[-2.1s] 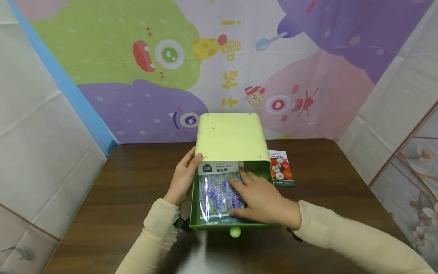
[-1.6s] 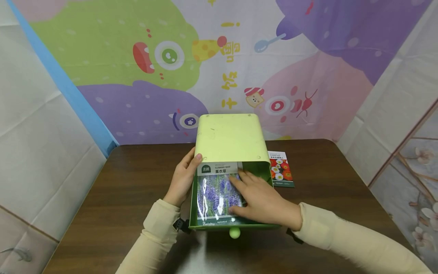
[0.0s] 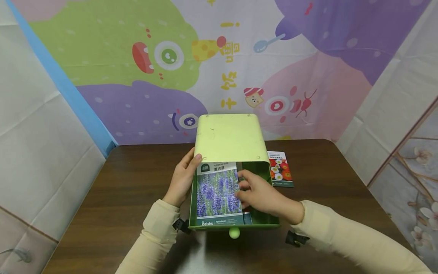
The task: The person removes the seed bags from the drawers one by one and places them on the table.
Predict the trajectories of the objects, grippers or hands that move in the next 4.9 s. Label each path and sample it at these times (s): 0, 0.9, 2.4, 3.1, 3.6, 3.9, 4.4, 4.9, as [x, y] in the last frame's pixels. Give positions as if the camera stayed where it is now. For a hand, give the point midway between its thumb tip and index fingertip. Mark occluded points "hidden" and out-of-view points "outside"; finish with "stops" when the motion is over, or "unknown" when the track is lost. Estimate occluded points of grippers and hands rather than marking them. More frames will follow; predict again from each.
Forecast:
purple lavender seed bag: [219, 193] [223, 189] [249, 176] [294, 134] [311, 142] [313, 155] [306, 167] [299, 167]
right hand: [232, 183] [237, 177] [261, 167] [302, 137] [317, 142] [321, 154] [315, 166] [310, 165]

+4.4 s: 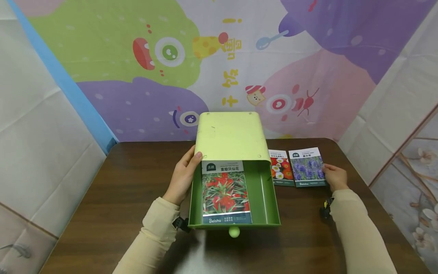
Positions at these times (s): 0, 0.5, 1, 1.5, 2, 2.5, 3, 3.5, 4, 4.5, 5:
right hand: [316, 165] [311, 164] [313, 166] [314, 167] [312, 157] [301, 140] [288, 143] [267, 160] [243, 185] [230, 190] [227, 189]

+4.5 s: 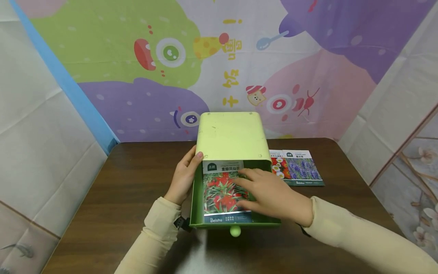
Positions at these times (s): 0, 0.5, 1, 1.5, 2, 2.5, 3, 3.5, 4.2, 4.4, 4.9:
red balsam flower seed bag: [227, 192] [226, 192] [224, 192] [222, 192] [222, 192] [221, 192] [221, 192] [222, 189] [232, 188] [234, 189] [237, 204]
right hand: [231, 189] [228, 189] [225, 189] [228, 186] [229, 181] [238, 170] [235, 180] [237, 178] [247, 175] [249, 176] [253, 187]

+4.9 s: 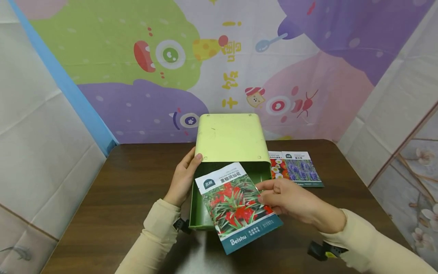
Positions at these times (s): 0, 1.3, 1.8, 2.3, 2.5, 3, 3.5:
red balsam flower seed bag: [236, 205] [297, 147] [323, 154] [331, 156] [330, 160] [330, 166] [326, 166]
right hand: [252, 189] [309, 153] unknown

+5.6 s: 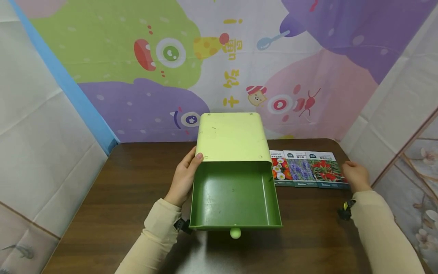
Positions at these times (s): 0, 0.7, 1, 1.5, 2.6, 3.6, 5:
green plastic drawer with round knob: [235, 196] [235, 196] [235, 196] [235, 196] [235, 196] [236, 191] [234, 171]
right hand: [336, 161] [303, 152] [291, 164] [275, 201] [231, 240] [231, 218] [227, 176]

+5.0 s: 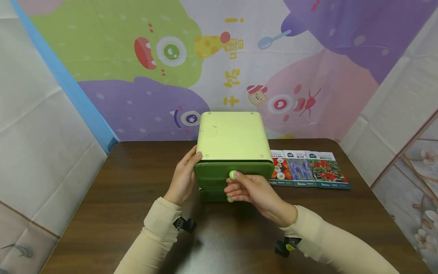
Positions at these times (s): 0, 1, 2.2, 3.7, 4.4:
right hand: [227, 176] [227, 171] [234, 179] [226, 185] [226, 185]

